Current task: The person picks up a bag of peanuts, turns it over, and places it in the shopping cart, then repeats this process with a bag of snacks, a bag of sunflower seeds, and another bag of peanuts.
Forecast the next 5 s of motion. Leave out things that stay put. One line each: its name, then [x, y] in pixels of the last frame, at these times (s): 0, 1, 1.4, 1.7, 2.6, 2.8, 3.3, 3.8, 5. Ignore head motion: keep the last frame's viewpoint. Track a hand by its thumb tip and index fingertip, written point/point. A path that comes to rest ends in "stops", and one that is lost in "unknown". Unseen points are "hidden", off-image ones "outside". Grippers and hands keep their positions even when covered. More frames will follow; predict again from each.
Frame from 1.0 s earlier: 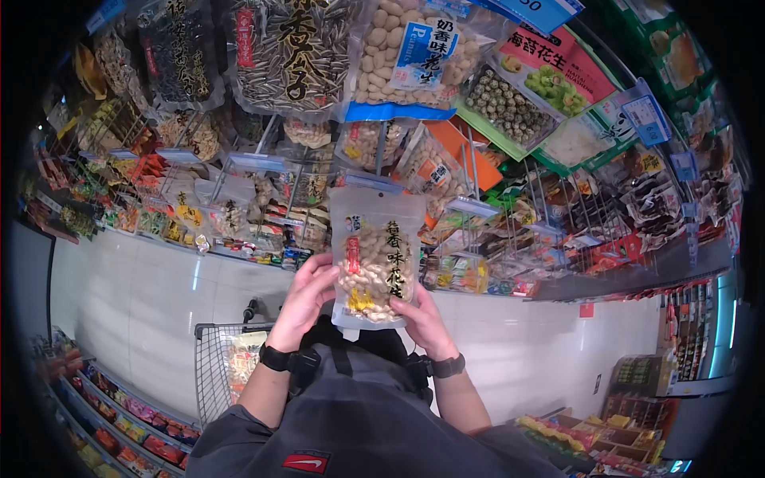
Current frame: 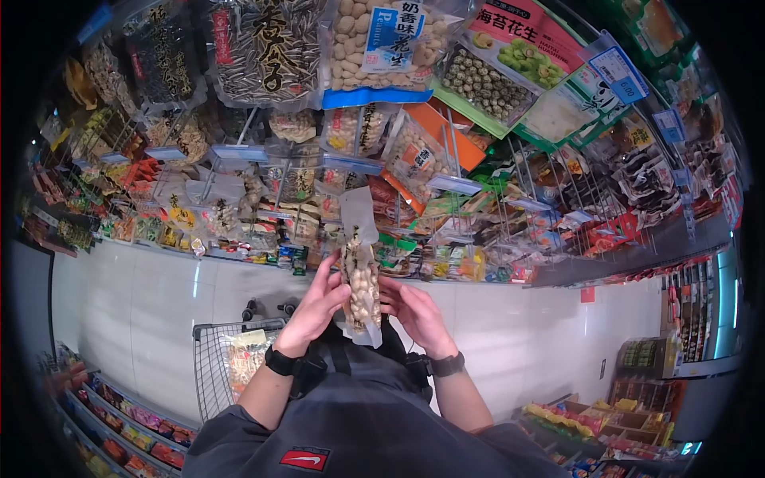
clear bag of garlic peanuts: [361, 270] [365, 258] [353, 256] [351, 266] [372, 272] [376, 267] [374, 291] [371, 284] [375, 284]
left hand: [352, 289]/[339, 254] [313, 259]/[342, 250] [332, 277]/[331, 250] [319, 264]/[335, 255] [351, 290]/[351, 266] [355, 293]/[355, 265] [358, 306]/[358, 274] [350, 309]/[349, 277] [303, 251]/[336, 259]
right hand: [405, 288]/[379, 279] [405, 290]/[398, 282] [402, 286]/[390, 285] [390, 300]/[374, 291] [415, 290]/[404, 284] [406, 295]/[405, 278] [399, 301]/[401, 281] [398, 295]/[397, 282] [417, 269]/[400, 264]

